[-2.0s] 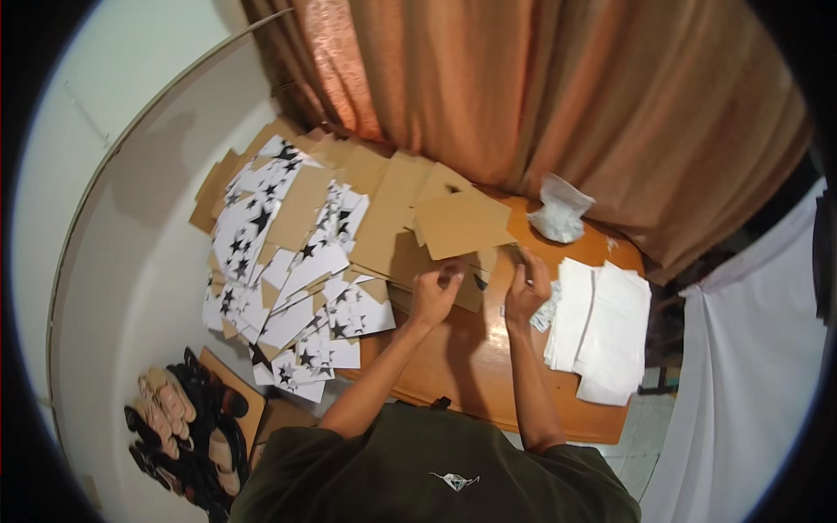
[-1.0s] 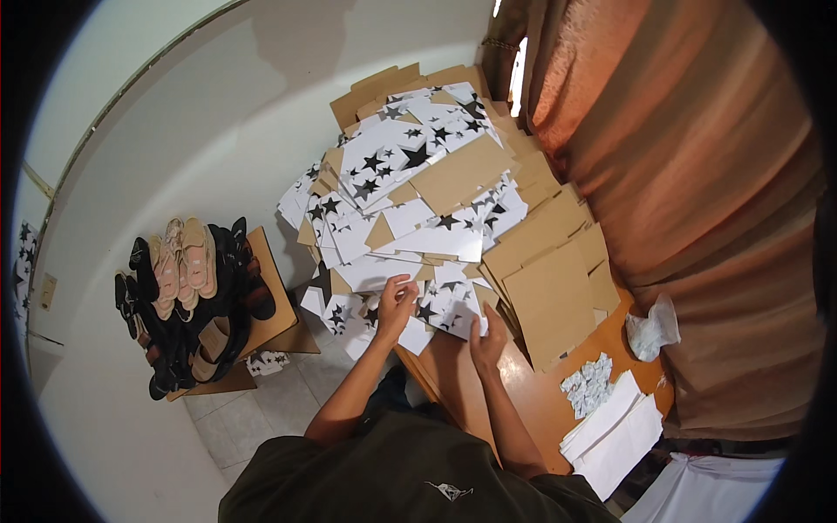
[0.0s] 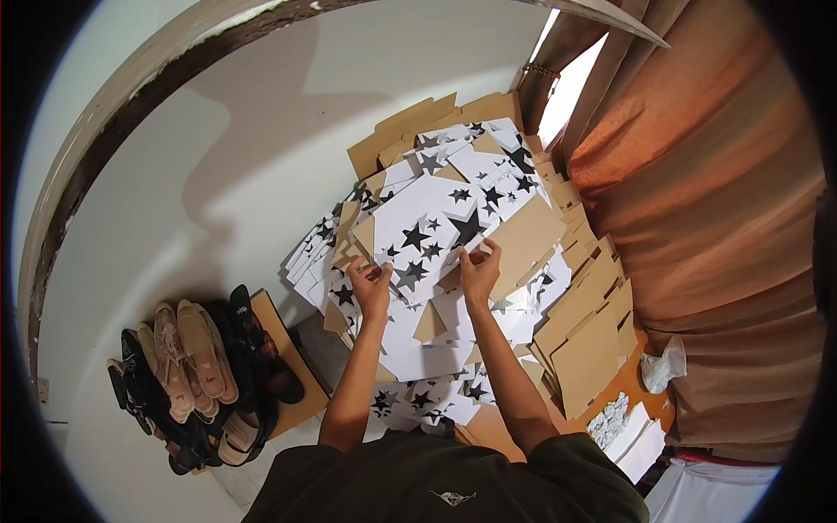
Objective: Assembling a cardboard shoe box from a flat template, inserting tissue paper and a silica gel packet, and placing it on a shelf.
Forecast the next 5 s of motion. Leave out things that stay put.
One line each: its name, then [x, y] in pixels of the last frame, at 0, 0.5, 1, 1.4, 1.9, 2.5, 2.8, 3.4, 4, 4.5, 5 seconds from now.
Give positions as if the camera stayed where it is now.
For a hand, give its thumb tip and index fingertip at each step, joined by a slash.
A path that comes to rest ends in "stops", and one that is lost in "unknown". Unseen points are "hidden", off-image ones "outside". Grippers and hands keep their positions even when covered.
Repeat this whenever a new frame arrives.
star-patterned shoe box template: [458, 230] [456, 237] [492, 290] [578, 368] [611, 442] [611, 443] [620, 445] [611, 442] [584, 450] [582, 448] [595, 455]
left hand: [390, 266]/[366, 259] [387, 283]/[375, 268] [398, 340]/[383, 318] [488, 415]/[480, 394] [547, 470]/[551, 462] [535, 471]/[536, 456] [525, 466]/[518, 467] [581, 449]/[577, 428] [553, 434]/[554, 402] [555, 439]/[552, 405] [574, 445]/[597, 419]
right hand: [461, 250]/[481, 242] [461, 260]/[465, 253] [511, 329]/[521, 321] [579, 410]/[577, 407] [619, 463]/[605, 451] [609, 479]/[612, 469] [624, 480]/[627, 471] [621, 472]/[621, 463] [608, 479]/[616, 468] [561, 485]/[583, 471] [596, 488]/[613, 472]

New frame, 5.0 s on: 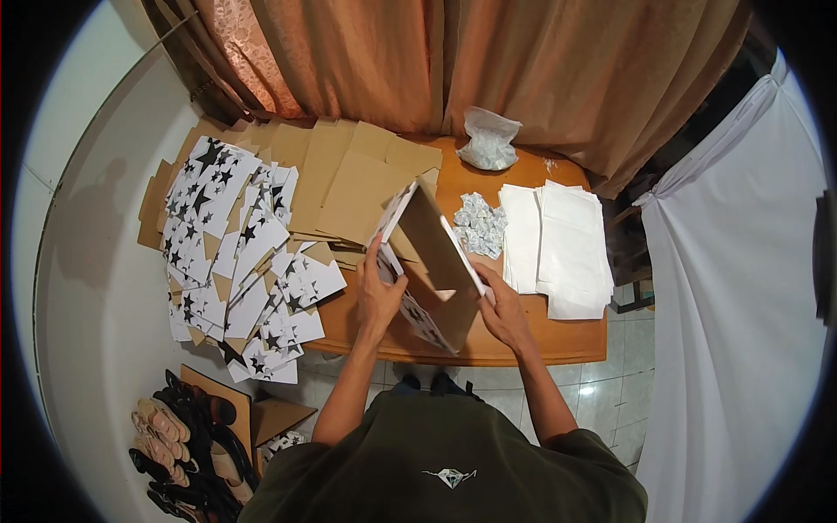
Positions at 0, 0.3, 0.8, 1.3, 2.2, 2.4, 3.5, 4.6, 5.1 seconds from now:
star-patterned shoe box template: [426, 268] [444, 235] [453, 244] [416, 275] [438, 261] [438, 265] [442, 259] [424, 273] [442, 277]
left hand: [397, 278]/[377, 238] [399, 272]/[409, 236] [426, 289]/[386, 238] [361, 253]/[384, 246] [348, 261]/[346, 255] [351, 262]/[349, 255] [404, 257]/[402, 250] [364, 289]/[364, 277] [398, 293]/[396, 278]
right hand: [475, 297]/[478, 267] [519, 259]/[490, 249] [495, 260]/[495, 240] [467, 312]/[459, 294] [513, 279]/[558, 259] [492, 272]/[510, 236] [484, 263]/[484, 256] [483, 260]/[490, 252] [480, 265]/[486, 258]

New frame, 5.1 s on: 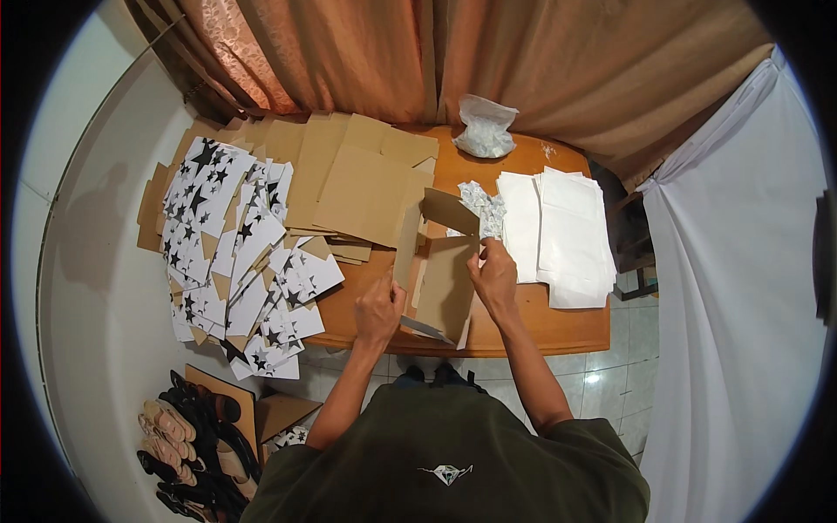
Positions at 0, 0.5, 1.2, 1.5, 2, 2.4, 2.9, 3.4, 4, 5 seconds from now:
star-patterned shoe box template: [438, 268] [458, 276] [434, 263] [416, 267] [426, 236] [410, 224] [441, 263] [448, 278] [449, 282] [447, 293]
left hand: [394, 285]/[391, 270] [420, 294]/[418, 275] [396, 282]/[393, 269] [378, 285]/[373, 275] [372, 263]/[370, 256] [354, 258]/[353, 249] [387, 278]/[384, 271] [407, 309]/[399, 300] [432, 317]/[425, 282] [424, 313]/[420, 277]
right hand: [477, 254]/[483, 247] [468, 293]/[496, 259] [454, 278]/[472, 234] [476, 259]/[480, 253] [451, 295]/[425, 319] [459, 292]/[455, 295] [482, 310]/[509, 307] [457, 293]/[472, 268] [439, 304]/[449, 276] [441, 325]/[438, 297]

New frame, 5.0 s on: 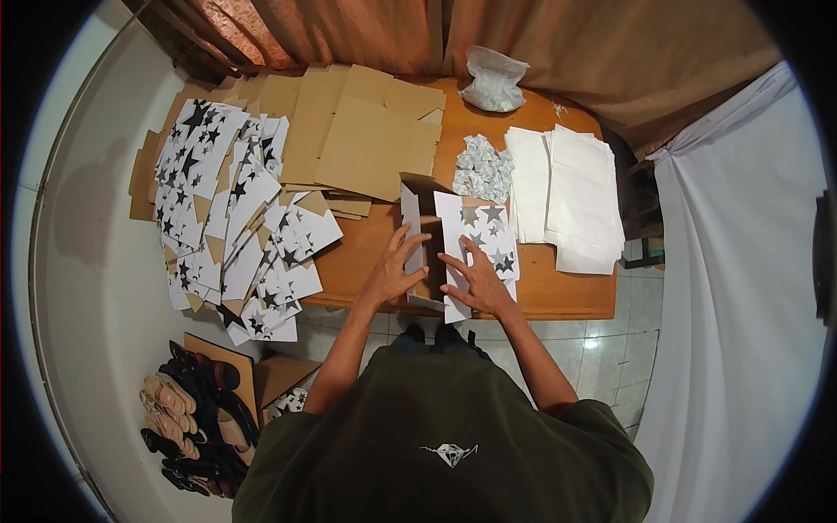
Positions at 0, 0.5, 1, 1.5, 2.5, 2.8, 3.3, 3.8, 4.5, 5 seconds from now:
star-patterned shoe box template: [451, 251] [454, 248] [454, 245] [449, 244] [420, 245] [438, 227] [441, 233] stops
left hand: [427, 271]/[423, 233] [435, 294]/[435, 268] [437, 291]/[431, 263] [439, 308]/[431, 276] [407, 286]/[420, 273] [415, 279]/[424, 272] [430, 285]/[438, 282] [457, 281]/[454, 269] [468, 270]/[459, 255] [459, 285]/[450, 271]
right hand: [445, 285]/[442, 255] [443, 269]/[441, 247] [439, 303]/[442, 258] [452, 304]/[446, 259] [473, 294]/[464, 236] [480, 282]/[475, 220] [476, 286]/[473, 229] [479, 275]/[471, 226] [485, 259]/[490, 234] [478, 281]/[479, 251]

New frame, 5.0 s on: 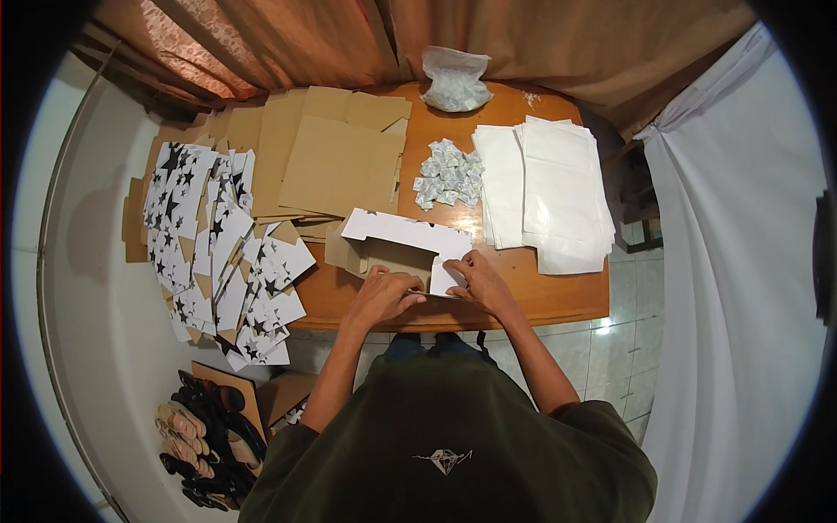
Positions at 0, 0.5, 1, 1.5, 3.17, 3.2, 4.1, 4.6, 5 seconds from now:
left hand: [426, 303]/[417, 289] [417, 256]/[422, 235] [425, 259]/[425, 241] [410, 276]/[404, 271] [368, 275]/[361, 247] [369, 275]/[361, 248] [358, 274]/[337, 249] [361, 270]/[350, 239] [369, 267]/[349, 241]
right hand: [450, 295]/[449, 264] [448, 293]/[457, 269] [444, 304]/[438, 271] [439, 302]/[442, 272] [463, 288]/[464, 259] [457, 285]/[459, 256] [395, 257]/[391, 241] [400, 261]/[400, 240] [419, 246]/[415, 243]

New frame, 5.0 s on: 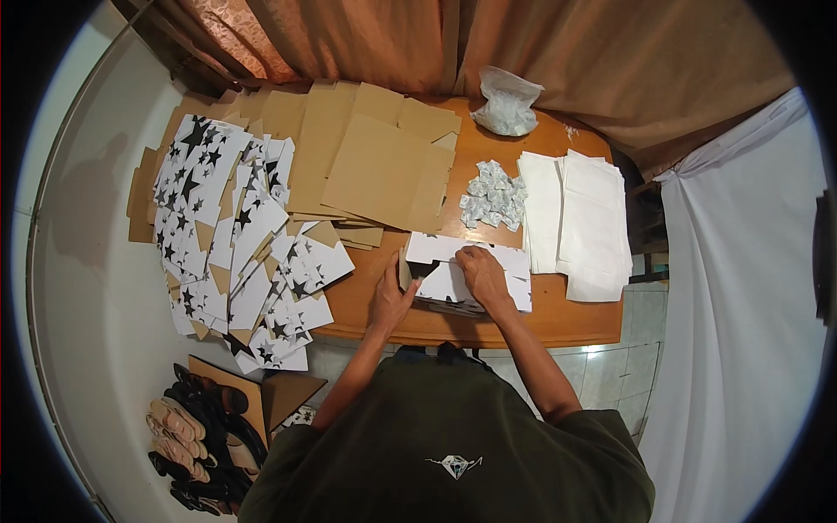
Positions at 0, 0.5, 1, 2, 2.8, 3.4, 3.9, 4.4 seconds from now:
left hand: [412, 279]/[394, 250] [408, 283]/[399, 251] [413, 283]/[406, 252] [423, 297]/[421, 263] [439, 308]/[436, 279] [438, 305]/[443, 279] [442, 305]/[442, 278] [439, 304]/[434, 272]
right hand: [464, 263]/[459, 259] [494, 284]/[505, 261] [522, 304]/[529, 275] [446, 301]/[451, 271] [457, 285]/[454, 270] [461, 272]/[456, 256] [458, 278]/[456, 262] [522, 285]/[530, 264]

